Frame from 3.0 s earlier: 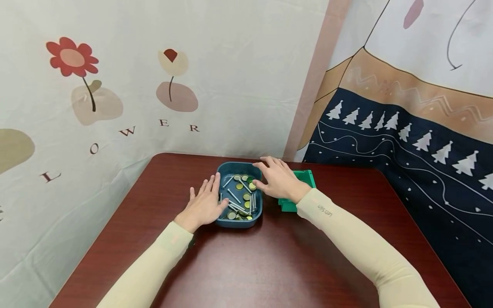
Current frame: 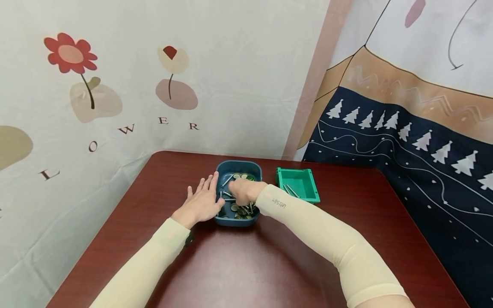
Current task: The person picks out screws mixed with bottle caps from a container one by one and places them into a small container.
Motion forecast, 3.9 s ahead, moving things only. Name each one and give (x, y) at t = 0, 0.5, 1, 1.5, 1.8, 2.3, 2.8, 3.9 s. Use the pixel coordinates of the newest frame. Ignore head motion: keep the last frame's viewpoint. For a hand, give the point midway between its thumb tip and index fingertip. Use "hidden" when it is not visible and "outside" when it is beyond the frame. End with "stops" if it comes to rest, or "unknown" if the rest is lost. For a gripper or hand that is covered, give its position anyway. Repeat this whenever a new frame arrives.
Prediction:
long silver screw: hidden (236, 198) (241, 193) (246, 186) (247, 183) (253, 180) (261, 177) (284, 178)
right hand: (229, 201) (232, 197) (234, 191) (234, 183) (236, 176) (239, 173) (247, 171) (270, 170)

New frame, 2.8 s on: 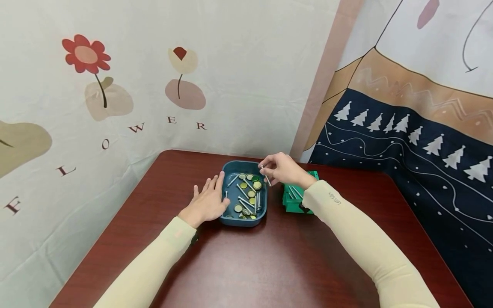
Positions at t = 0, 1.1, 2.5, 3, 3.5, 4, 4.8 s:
long silver screw: (267, 177) (290, 179) hidden hidden hidden hidden hidden
right hand: (253, 171) (276, 171) (286, 177) (276, 167) (264, 168) (249, 174) (236, 195)

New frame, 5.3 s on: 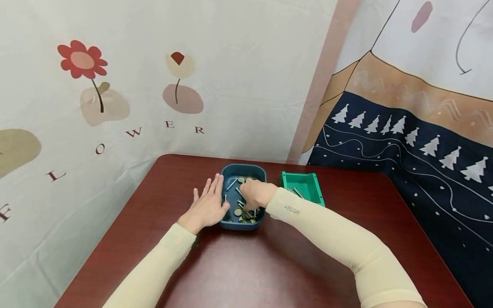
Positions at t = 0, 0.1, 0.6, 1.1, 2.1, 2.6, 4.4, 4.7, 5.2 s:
long silver screw: hidden hidden hidden hidden (248, 196) (253, 191) (273, 184) (276, 183) (285, 182)
right hand: (237, 203) (236, 203) (236, 207) (235, 205) (235, 195) (239, 190) (258, 184) (262, 182) (269, 180)

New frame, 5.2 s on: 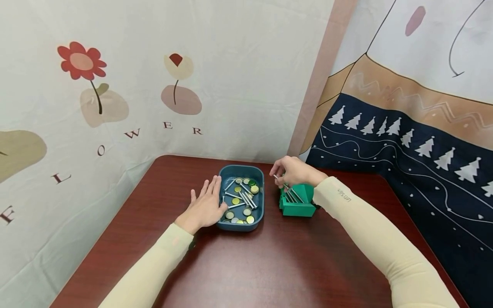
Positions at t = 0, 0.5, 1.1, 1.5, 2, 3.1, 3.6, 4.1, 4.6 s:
long silver screw: (283, 182) (289, 182) (294, 182) (296, 183) (297, 186) hidden hidden hidden hidden
right hand: (267, 180) (274, 179) (279, 179) (282, 179) (284, 183) (281, 173) (277, 173) (272, 175) (266, 177)

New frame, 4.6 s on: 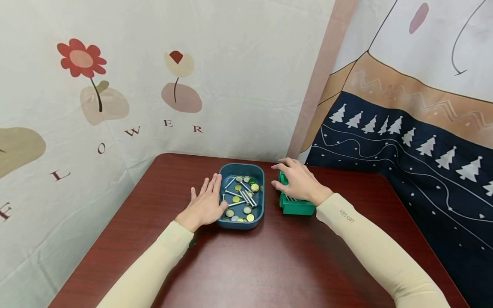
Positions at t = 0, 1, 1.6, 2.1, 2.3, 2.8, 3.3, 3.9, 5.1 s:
long silver screw: hidden hidden hidden hidden hidden hidden (240, 194) (245, 189) (254, 186)
right hand: (266, 176) (249, 186) (238, 193) (236, 197) (236, 200) (236, 202) (232, 198) (233, 190) (241, 188)

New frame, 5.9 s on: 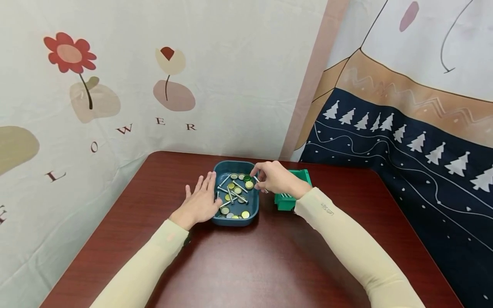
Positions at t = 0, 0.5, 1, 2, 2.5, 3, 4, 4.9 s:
long silver screw: (260, 183) (268, 181) (275, 180) (292, 179) (295, 183) hidden hidden hidden
right hand: (245, 183) (254, 181) (261, 178) (279, 176) (282, 179) (280, 179) (272, 172) (257, 178)

